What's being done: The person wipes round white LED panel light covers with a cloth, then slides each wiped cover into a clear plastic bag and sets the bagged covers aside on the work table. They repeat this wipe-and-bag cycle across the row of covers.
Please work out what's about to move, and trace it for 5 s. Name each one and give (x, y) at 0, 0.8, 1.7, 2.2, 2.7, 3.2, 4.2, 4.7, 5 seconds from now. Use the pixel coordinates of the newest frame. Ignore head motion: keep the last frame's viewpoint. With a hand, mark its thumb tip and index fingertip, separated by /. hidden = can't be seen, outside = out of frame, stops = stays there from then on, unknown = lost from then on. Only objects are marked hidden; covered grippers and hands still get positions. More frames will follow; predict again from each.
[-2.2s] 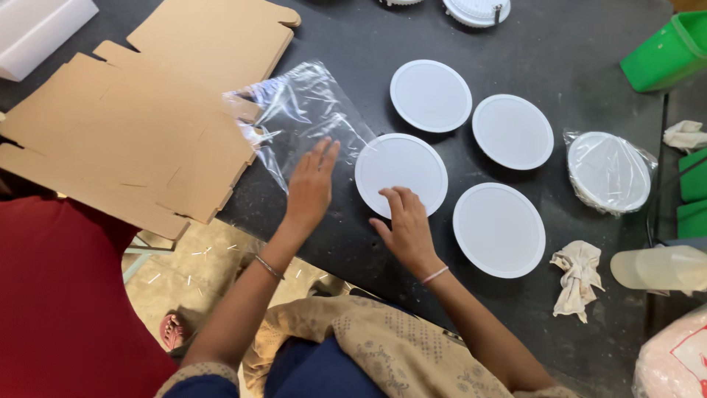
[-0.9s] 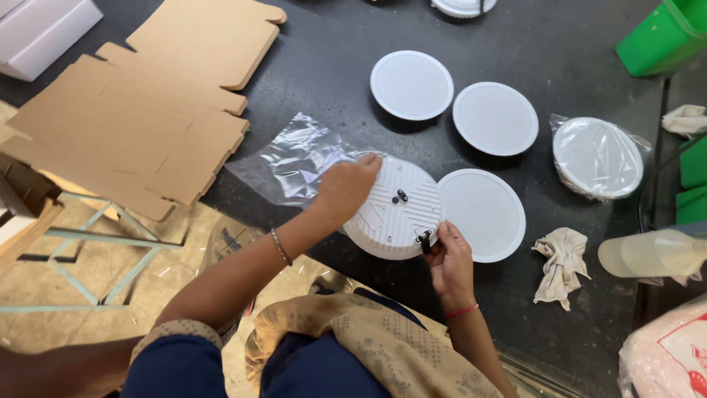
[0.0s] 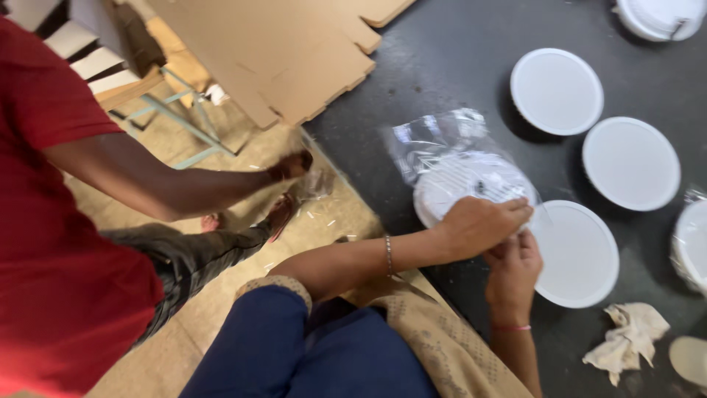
round white LED panel light: (473, 195) (452, 176) (448, 239) (466, 246) (479, 254) (464, 251) (478, 264) (518, 269) outside
clear plastic bag: (455, 164) (447, 191) (458, 220) (466, 237) (479, 249) (460, 250) (462, 259) (496, 256) outside
left hand: (513, 228)/(523, 214) (411, 190)/(441, 171) (457, 202)/(463, 194) (500, 196)/(497, 190) (513, 209)/(516, 191) (535, 248)/(536, 225) (510, 253)/(521, 237) (491, 220)/(504, 180) (402, 173)/(389, 136)
right hand: (512, 231)/(505, 224) (486, 213)/(486, 201) (509, 219)/(488, 211) (510, 225)/(499, 210) (510, 218)/(501, 209) (508, 234)/(507, 208) (512, 233)/(503, 226) (581, 285)/(589, 272) outside

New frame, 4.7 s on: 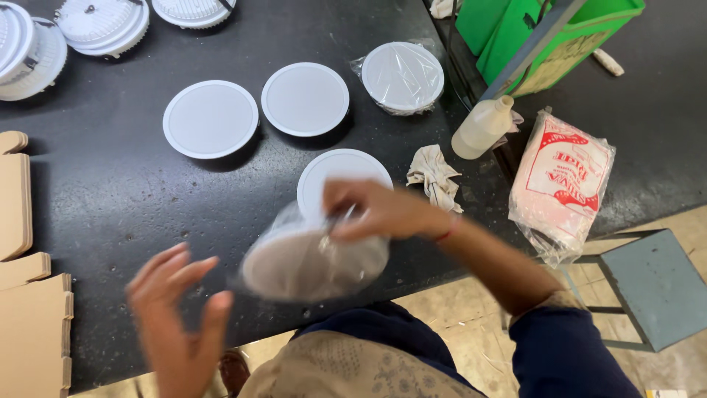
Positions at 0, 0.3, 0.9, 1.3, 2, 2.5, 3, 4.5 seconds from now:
round white LED panel light: (315, 262) (378, 55) (405, 69) stops
clear plastic bag: (313, 256) (366, 51) (400, 66) (406, 64) stops
red and white packet of plastic bags: (561, 182) (561, 182) (561, 182) (561, 182) (547, 175) (576, 189) (557, 151) (541, 149)
left hand: (232, 289)/(192, 268) (167, 325)/(119, 322) (214, 298)/(186, 286) (449, 264)/(456, 256) (528, 266)/(540, 256) (526, 237)/(532, 218) (528, 206)/(533, 179) (234, 250)/(230, 256)
right hand: (331, 240)/(329, 222) (404, 86)/(413, 67) (410, 131)/(408, 116) (532, 258)/(536, 239) (514, 201)/(525, 182) (516, 230)/(510, 212) (503, 191)/(518, 176) (305, 158)/(306, 142)

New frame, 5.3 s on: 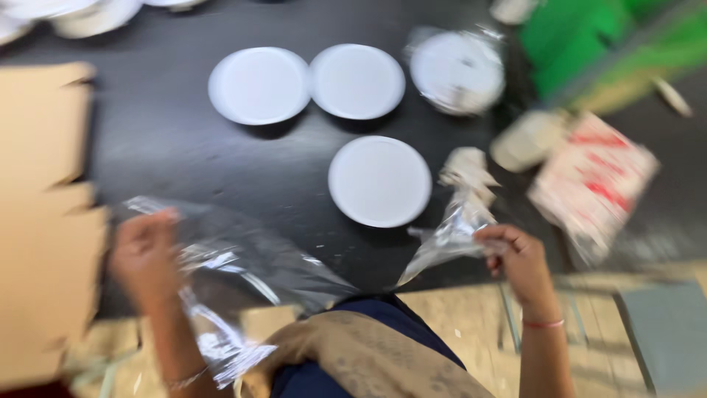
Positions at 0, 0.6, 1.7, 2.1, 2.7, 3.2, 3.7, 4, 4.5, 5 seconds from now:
clear plastic bag: (237, 276) (190, 215) (467, 179) (491, 195) (403, 209) (263, 255) (190, 238) (264, 242) (263, 270) (274, 242)
clear plastic bag: (451, 238) (579, 247) (571, 247) (576, 235) hidden hidden hidden hidden hidden hidden
red and white packet of plastic bags: (593, 182) (593, 182) (632, 175) (655, 178) (621, 183) hidden hidden hidden (571, 210) (571, 210)
left hand: (166, 213)/(160, 219) (204, 190)/(184, 183) (541, 214)/(564, 179) (585, 206)/(588, 202) (470, 172)/(464, 146) (220, 166)/(214, 167) (121, 194)/(120, 197) (242, 173)/(149, 150) (191, 196)/(188, 192) (191, 179)/(205, 196)
right hand: (491, 243)/(478, 235) (535, 208)/(560, 205) (540, 215)/(543, 207) (550, 208)/(553, 201) (555, 206)/(556, 191) (386, 300)/(366, 221) (285, 224)/(284, 220) (277, 167)/(276, 165) (280, 194)/(280, 186) (286, 169)/(285, 166)

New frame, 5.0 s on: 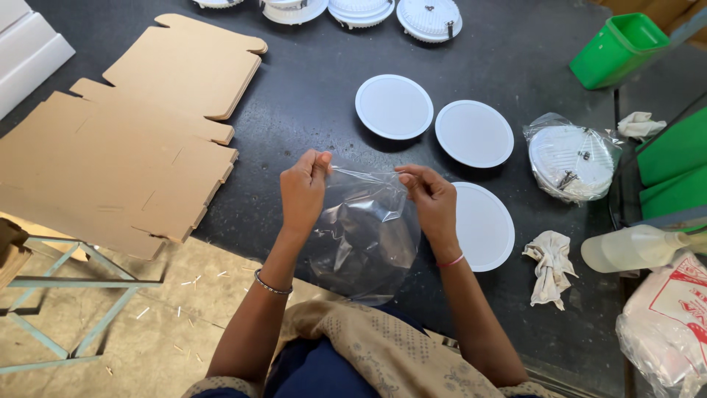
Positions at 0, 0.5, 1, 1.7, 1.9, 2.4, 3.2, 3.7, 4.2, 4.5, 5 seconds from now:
round white LED panel light: (473, 226) (473, 226) (473, 226) (473, 226) (473, 226) (473, 226) (483, 220) (429, 263) (402, 249) (382, 238) (369, 222)
clear plastic bag: (362, 232) (363, 231) (370, 237) (383, 204) (343, 205) (308, 194) (315, 199) (325, 207) (350, 215) (371, 229) (372, 234)
left hand: (327, 152)/(325, 170) (335, 142)/(334, 159) (357, 128)/(359, 144) (308, 185)/(323, 176) (286, 157)/(287, 159) (356, 259)/(345, 196) (365, 222)/(367, 202) (385, 225)/(380, 206) (406, 252)/(404, 222) (428, 262)/(428, 228) (333, 273)/(345, 225)
right hand: (402, 176)/(398, 174) (442, 162)/(429, 180) (396, 237)/(385, 234) (352, 199)/(386, 117) (329, 230)/(340, 159) (342, 243)/(351, 195) (460, 240)/(469, 218) (487, 267)/(477, 259) (452, 261)/(442, 252) (428, 254)/(418, 241) (410, 236)/(399, 228)

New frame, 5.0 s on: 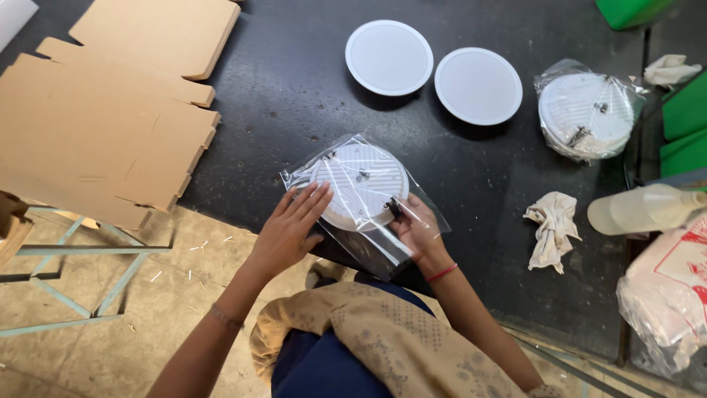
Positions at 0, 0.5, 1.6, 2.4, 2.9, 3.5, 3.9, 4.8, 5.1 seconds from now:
round white LED panel light: (359, 186) (369, 181) (400, 242) (408, 244) (432, 244) (421, 232) (500, 188) (555, 196) (555, 196)
round white LED panel light: (478, 85) (478, 85) (478, 85) (478, 85) (478, 85) (478, 85) (478, 85) (439, 114) (374, 151)
clear plastic bag: (362, 199) (388, 180) (405, 230) (417, 234) (443, 240) (426, 235) (501, 195) (556, 199) (556, 199)
crumpled off-white cloth: (552, 229) (552, 229) (552, 229) (552, 229) (552, 229) (552, 229) (557, 260) (587, 266) (586, 270)
left hand: (321, 239)/(330, 190) (349, 184)/(347, 161) (398, 187)/(393, 179) (410, 210)/(424, 183) (396, 229)/(421, 212) (386, 195)/(386, 194) (450, 171)/(443, 165) (406, 133)/(408, 129) (344, 170)/(342, 168)
right hand: (403, 200)/(393, 192) (515, 214)/(477, 193) (411, 216)/(404, 207) (416, 211)/(419, 214) (418, 210)/(407, 208) (515, 207)/(524, 190) (560, 269)/(560, 253) (585, 297)/(595, 285) (632, 319)/(637, 321)

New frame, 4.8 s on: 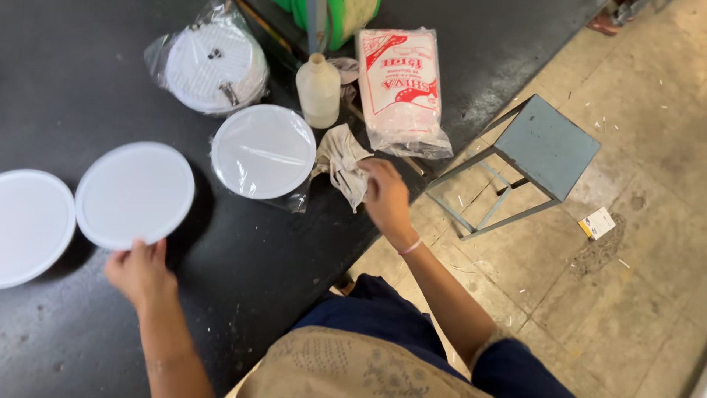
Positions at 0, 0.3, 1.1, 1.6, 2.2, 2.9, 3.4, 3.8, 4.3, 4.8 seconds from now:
round white LED panel light: (135, 196) (145, 276) (100, 347) outside stops
clear plastic bag: hidden hidden (289, 304) (233, 317) (150, 351) (179, 360) (151, 372) (168, 375) (88, 193) (162, 232)
left hand: (139, 237)/(137, 233) (139, 326)/(140, 323) unknown
right hand: (370, 177)/(363, 165) (408, 147)/(413, 142) (222, 252)/(218, 225) (89, 262)/(56, 232) (119, 267)/(113, 260) (103, 286)/(98, 288) (148, 254)/(172, 270) (148, 360)/(89, 369) (125, 173)/(98, 121) (122, 281)/(104, 154)

